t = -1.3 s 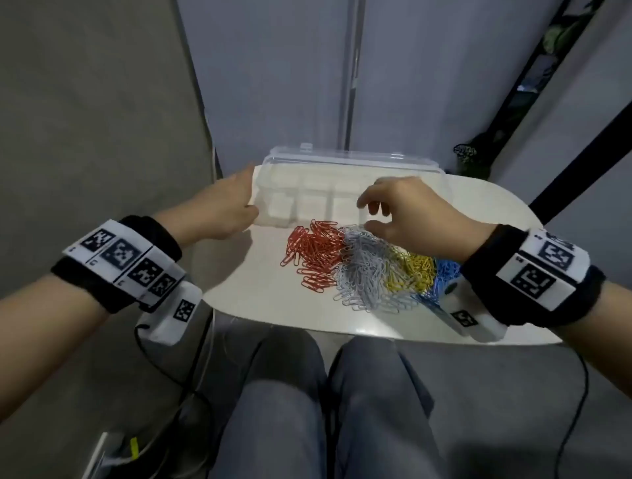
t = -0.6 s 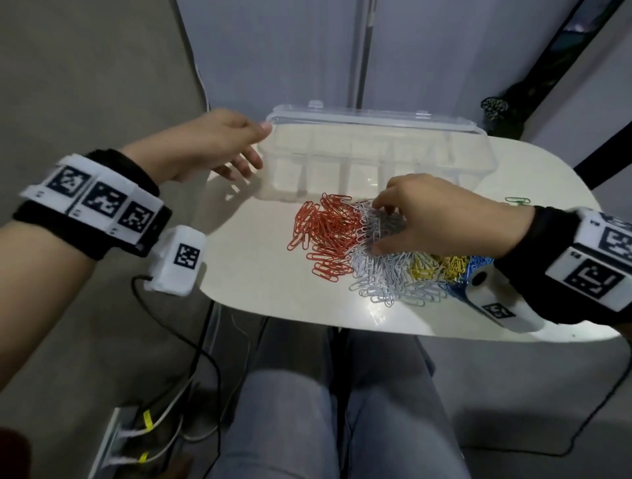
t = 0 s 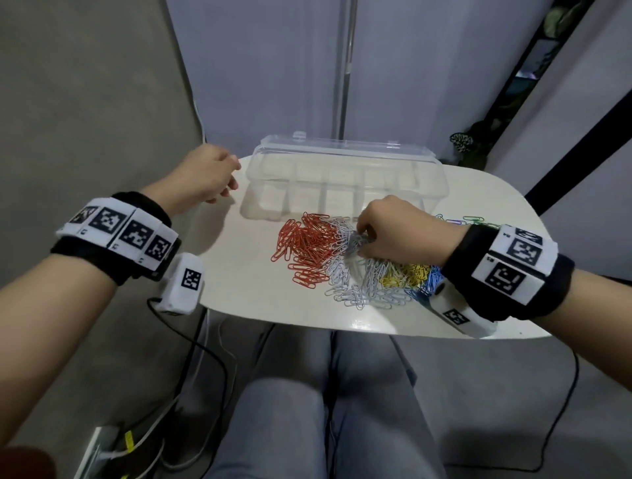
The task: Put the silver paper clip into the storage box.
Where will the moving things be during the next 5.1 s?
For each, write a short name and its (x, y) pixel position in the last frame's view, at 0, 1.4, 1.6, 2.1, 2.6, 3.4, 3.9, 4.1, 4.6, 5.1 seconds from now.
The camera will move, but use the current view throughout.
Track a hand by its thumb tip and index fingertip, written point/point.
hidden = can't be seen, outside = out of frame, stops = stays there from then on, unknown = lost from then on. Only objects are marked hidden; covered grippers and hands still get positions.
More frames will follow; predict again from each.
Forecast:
bunch of silver paper clips: (358, 240) (345, 167) (341, 200) (341, 200) (341, 200) (341, 200) hidden hidden hidden hidden
bunch of silver paper clips: hidden hidden hidden hidden (366, 248) (353, 163) hidden hidden hidden hidden
bunch of silver paper clips: hidden hidden hidden hidden hidden hidden (354, 267) (361, 264) (351, 180) (345, 169)
left hand: (235, 160)/(241, 171) (281, 261)/(281, 235) (281, 261)/(280, 235) (335, 260)/(336, 228) (356, 304)/(350, 273) (349, 294)/(371, 258) (357, 283)/(372, 264) (362, 270)/(370, 267) (352, 178)/(351, 174) (343, 170)/(348, 161)
right hand: (361, 250)/(378, 243) (345, 169)/(350, 172) (343, 165)/(353, 158) (378, 290)/(356, 240) (368, 252)/(365, 250) (362, 165)/(364, 166) (380, 191)/(378, 177) (387, 224)/(382, 209) (357, 289)/(364, 245) (362, 271)/(371, 253)

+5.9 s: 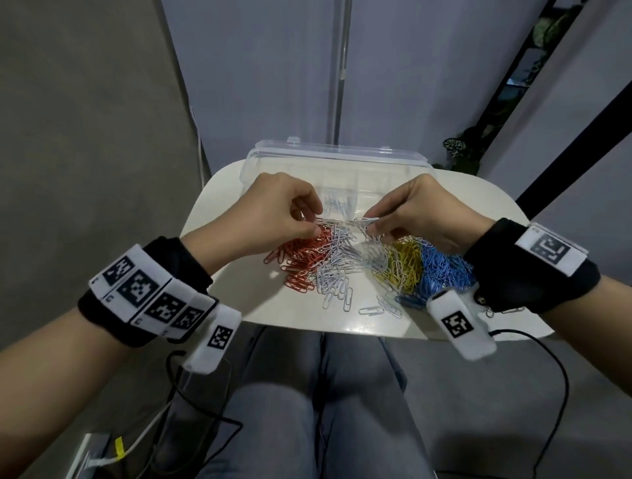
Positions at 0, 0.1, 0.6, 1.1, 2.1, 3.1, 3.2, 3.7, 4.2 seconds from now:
bunch of silver paper clips: (363, 222) (369, 221) (353, 165) hidden hidden hidden hidden hidden hidden
bunch of silver paper clips: hidden hidden hidden hidden (346, 239) (336, 164) (337, 167) hidden hidden
bunch of silver paper clips: hidden hidden hidden hidden hidden hidden (356, 249) (369, 220) (352, 170)
left hand: (321, 233)/(322, 215) (321, 244)/(323, 226) (334, 286)/(343, 250) (336, 308)/(346, 268) (342, 240)/(349, 232) (341, 158)/(344, 152) (343, 162)/(344, 156) (350, 170)/(349, 161) (304, 168)/(304, 169)
right hand: (370, 233)/(370, 224) (371, 227)/(370, 217) (353, 169)/(355, 157) (352, 168)/(358, 162) (353, 288)/(353, 233) (358, 249)/(350, 250) (357, 249)/(352, 245) (368, 228)/(368, 227) (365, 180)/(368, 173)

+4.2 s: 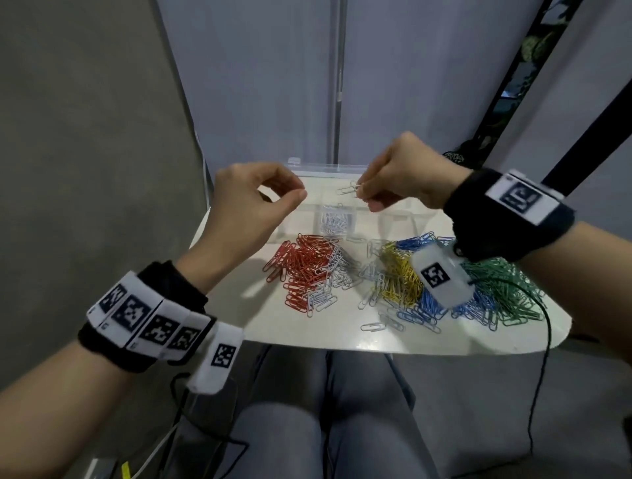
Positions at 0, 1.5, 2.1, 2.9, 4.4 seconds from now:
bunch of silver paper clips: hidden (350, 264) (333, 200) (335, 194) (336, 186)
left hand: (302, 190)/(302, 191) (346, 259)/(354, 258) (337, 187)/(333, 176) (338, 184)/(334, 174) (338, 181)/(331, 173)
right hand: (363, 198)/(366, 192) (367, 268)/(369, 254) (341, 299)/(343, 262) (357, 258)/(357, 259) (349, 194)/(350, 183)

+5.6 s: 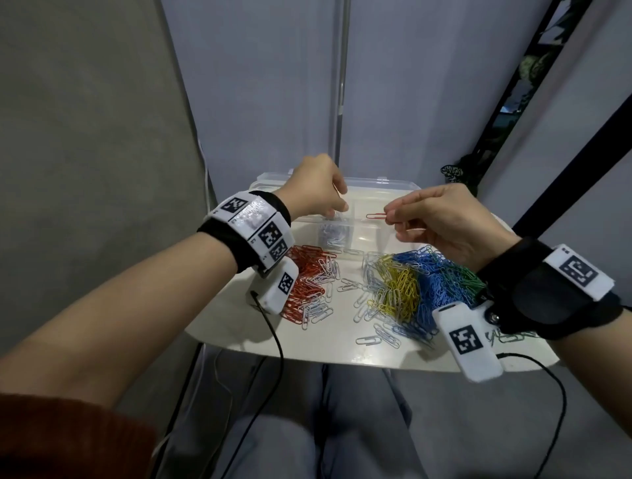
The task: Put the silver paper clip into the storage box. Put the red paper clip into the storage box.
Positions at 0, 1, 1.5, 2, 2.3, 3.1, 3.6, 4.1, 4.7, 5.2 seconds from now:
red paper clip: (376, 215) (372, 237) (372, 237) (372, 237) (372, 237) (372, 237) (372, 237) (372, 237) (372, 237) hidden
bunch of silver paper clips: hidden hidden (361, 280) (352, 258) (354, 248) hidden hidden hidden hidden hidden
bunch of red paper clips: hidden hidden hidden hidden hidden hidden hidden (303, 257) (363, 203) (362, 238)
left hand: (347, 209)/(343, 196) (370, 318)/(390, 256) (356, 280)/(364, 277) (347, 269)/(347, 256) (350, 259)/(347, 248) (315, 201)/(318, 184) (275, 235)/(278, 225) (282, 288)/(279, 251) (283, 280)/(285, 262) (281, 276)/(286, 270)
right hand: (389, 220)/(387, 216) (394, 295)/(384, 255) (397, 297)/(391, 262) (397, 291)/(389, 261) (403, 290)/(393, 259) (340, 289)/(333, 247) (289, 279)/(283, 267) (313, 246)/(300, 247) (373, 206)/(373, 199) (378, 216)/(377, 205)

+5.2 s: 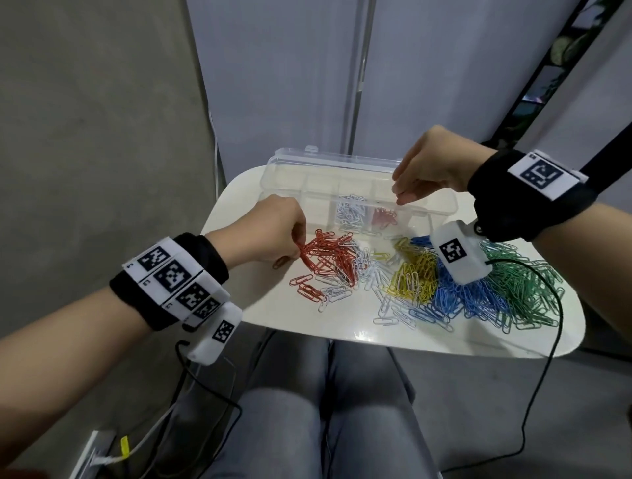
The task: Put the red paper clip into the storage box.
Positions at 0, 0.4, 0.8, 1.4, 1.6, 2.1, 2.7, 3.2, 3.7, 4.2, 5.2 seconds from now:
bunch of red paper clips: (303, 251) (314, 221) (330, 220) (334, 214) (331, 212) (344, 198) (396, 170) hidden hidden hidden hidden
bunch of red paper clips: hidden hidden hidden hidden hidden hidden hidden hidden (333, 247) (342, 246) (352, 243)
left hand: (298, 254)/(303, 247) (306, 230)/(309, 223) (327, 226)/(328, 218) (336, 225)/(332, 205) (331, 221)/(327, 208) (342, 202)/(337, 194) (355, 205)/(356, 182) (353, 251)/(365, 213) (331, 260)/(340, 243) (335, 249)/(338, 238) (352, 251)/(352, 210)
right hand: (400, 196)/(399, 185) (386, 186)/(387, 176) (335, 220)/(330, 203) (368, 211)/(367, 206) (403, 178)/(408, 173) (361, 184)/(352, 198) (404, 169)/(406, 168) (440, 189)/(439, 177) (415, 238)/(413, 228) (391, 247)/(388, 239) (361, 250)/(358, 241)

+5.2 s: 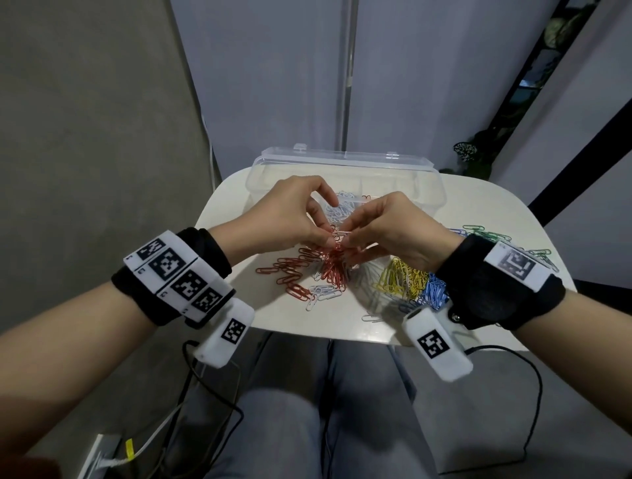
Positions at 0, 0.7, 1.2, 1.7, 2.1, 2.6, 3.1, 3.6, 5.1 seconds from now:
bunch of red paper clips: (338, 240) (336, 234) (349, 227) (382, 184) hidden hidden hidden hidden hidden
bunch of red paper clips: hidden hidden hidden hidden hidden (305, 255) (299, 238) (323, 228) hidden
left hand: (337, 247)/(337, 206) (338, 230)/(324, 183) (345, 222)/(332, 177) (301, 283)/(313, 229) (299, 282)/(303, 236) (298, 254)/(303, 251) (310, 224)/(304, 205) (323, 227)/(317, 213) (301, 281)/(306, 235)
right hand: (347, 247)/(345, 238) (340, 243)/(329, 220) (357, 233)/(351, 223) (388, 184)/(389, 175) (363, 202)/(367, 188) (333, 278)/(320, 244) (308, 242)/(306, 227) (322, 241)/(321, 235) (330, 280)/(328, 248)

